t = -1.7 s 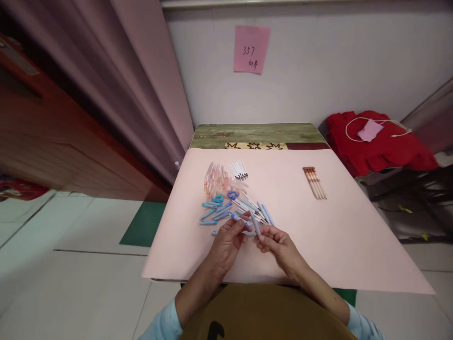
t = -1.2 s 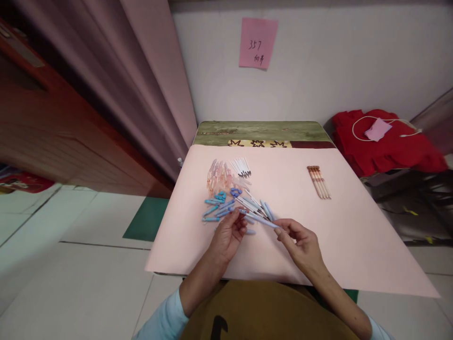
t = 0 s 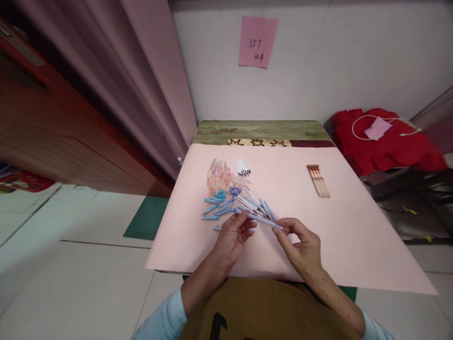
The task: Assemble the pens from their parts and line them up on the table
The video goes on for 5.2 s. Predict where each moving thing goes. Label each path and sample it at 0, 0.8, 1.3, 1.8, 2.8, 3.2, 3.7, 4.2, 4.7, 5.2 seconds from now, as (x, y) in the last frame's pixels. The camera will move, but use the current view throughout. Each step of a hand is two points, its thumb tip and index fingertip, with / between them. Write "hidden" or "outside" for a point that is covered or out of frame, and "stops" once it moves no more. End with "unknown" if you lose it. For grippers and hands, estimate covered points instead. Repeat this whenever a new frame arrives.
lavender-blue capped pen: (259, 219) (258, 220) (258, 222) (257, 224) (258, 230) (256, 229) (257, 231) (258, 232) (257, 231) (258, 228)
left hand: (248, 211)/(248, 215) (252, 216)/(248, 212) (252, 217)/(247, 211) (251, 217)/(249, 216) (252, 218)/(255, 219) (252, 218)/(255, 220) (253, 219)/(256, 222) (257, 223)/(255, 228) (257, 223)/(258, 228) (228, 194)/(229, 195)
right hand: (277, 229)/(277, 224) (276, 230)/(275, 226) (273, 234)/(273, 230) (268, 235)/(271, 249) (263, 232)/(261, 245) (260, 237)/(260, 244) (260, 238)/(262, 247) (259, 240)/(258, 244) (260, 239)/(255, 246) (264, 235)/(260, 240)

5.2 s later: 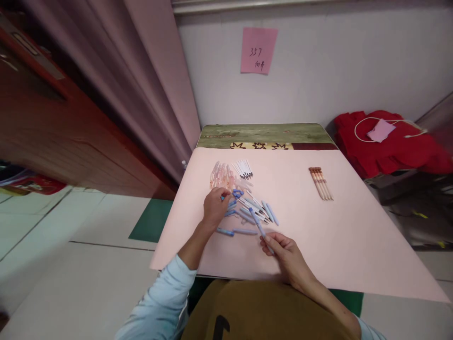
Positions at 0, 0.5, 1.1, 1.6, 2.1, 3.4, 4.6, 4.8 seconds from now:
lavender-blue capped pen: (260, 230) (267, 228) (260, 230) (261, 232) (262, 234) (310, 178) (327, 182) (327, 182)
small purple pen topper: hidden (240, 193) (246, 203) (249, 206) (253, 211) (306, 164) (322, 167) (322, 168)
left hand: (230, 196)/(232, 197) (240, 194)/(242, 196) (244, 203)/(244, 200) (249, 205)/(245, 203) (255, 207)/(250, 205) (206, 224)/(203, 220) stops
right hand: (266, 236)/(262, 241) (272, 235)/(264, 239) (267, 238)/(261, 243) (267, 238)/(261, 245) (264, 243)/(265, 246) (314, 187)/(313, 188) (332, 185)/(332, 188) (335, 185)/(334, 188)

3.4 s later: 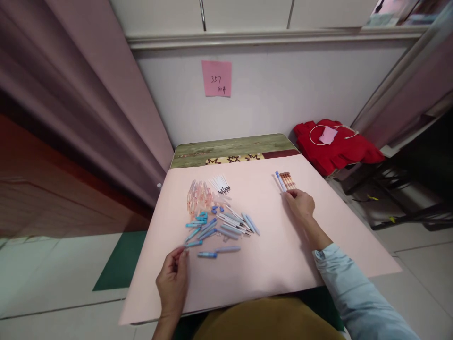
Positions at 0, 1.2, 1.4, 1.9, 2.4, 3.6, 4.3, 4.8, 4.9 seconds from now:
lavender-blue capped pen: (282, 185) (297, 186) stops
small purple pen topper: (277, 173) (291, 173) stops
left hand: (186, 254)/(183, 249) (188, 252)/(185, 248) (188, 251)/(186, 248) (188, 253)/(186, 248) (188, 253)/(187, 250) (187, 255)/(187, 251) (179, 259)/(172, 252) (189, 255)/(186, 247) (189, 255)/(188, 247)
right hand: (286, 193)/(287, 194) (302, 188)/(302, 190) (304, 188)/(305, 190) (277, 198)/(273, 199) (263, 210)/(260, 211) stops

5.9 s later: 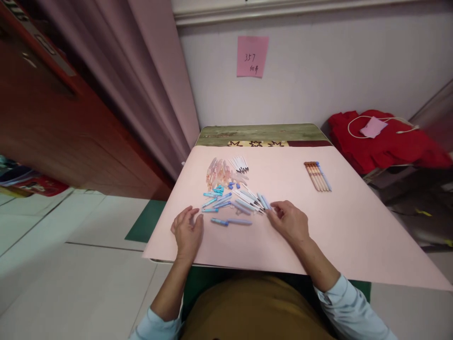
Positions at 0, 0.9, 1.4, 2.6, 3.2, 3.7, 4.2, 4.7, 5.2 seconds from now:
light blue pen barrel: (267, 203) (273, 200) (270, 201) (271, 202) (271, 201) (270, 200) (277, 198) (272, 200) (270, 202)
left hand: (199, 216)/(199, 212) (251, 211)/(252, 214) (242, 199)/(245, 202) (243, 200)/(245, 203) (244, 200)/(246, 202) (245, 199)/(248, 201) (244, 200)/(248, 201) (245, 199)/(249, 202) (244, 200)/(246, 198)
right hand: (270, 211)/(272, 207) (279, 210)/(276, 210) (279, 211)/(276, 209) (279, 210)/(276, 209) (278, 210)/(276, 208) (278, 210)/(277, 209) (283, 206)/(280, 207) (280, 209)/(278, 210) (279, 211)/(278, 208)

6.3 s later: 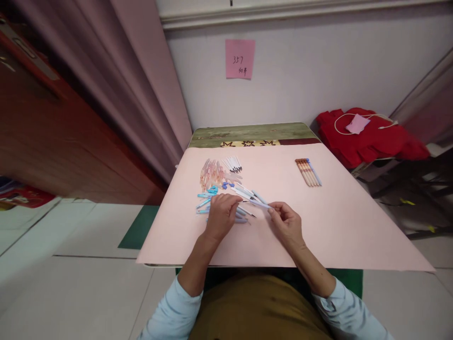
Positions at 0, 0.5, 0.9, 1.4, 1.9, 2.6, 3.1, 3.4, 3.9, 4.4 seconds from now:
light blue pen barrel: (261, 206) (257, 207) (260, 206) (259, 205) (256, 208) (256, 208) (266, 201) (273, 198) stops
white pen refill: (246, 201) (248, 203) (249, 202) (250, 202) (251, 203) (251, 203) (263, 198) (269, 195) stops
left hand: (237, 203)/(242, 203) (239, 202)/(244, 204) (234, 199)/(239, 200) (235, 200)/(241, 200) (242, 200)/(247, 201) (245, 200)/(244, 196) (231, 201)/(226, 193) (209, 205)/(197, 195) (206, 206)/(191, 196) (204, 207)/(191, 198)
right hand: (271, 210)/(270, 208) (267, 212)/(266, 210) (270, 211)/(269, 210) (269, 212)/(268, 210) (264, 215)/(262, 214) (263, 217)/(261, 213) (272, 208)/(271, 206) (280, 203)/(280, 203) (285, 202)/(284, 201) (279, 201)/(278, 200)

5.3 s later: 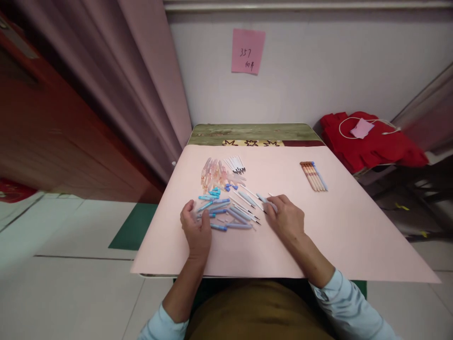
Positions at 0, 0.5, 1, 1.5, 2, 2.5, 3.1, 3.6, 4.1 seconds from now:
left hand: (206, 211)/(192, 202) (206, 210)/(193, 201) (205, 211)/(193, 202) (205, 210)/(194, 201) (200, 211)/(192, 203) (193, 214)/(192, 204) (189, 215)/(188, 206) (193, 212)/(191, 204) (187, 200)/(193, 193)
right hand: (270, 203)/(267, 201) (267, 206)/(266, 205) (282, 205)/(282, 202) (289, 207)/(289, 207) (290, 207)/(292, 203) (288, 211)/(288, 209) (286, 213)/(286, 211) stops

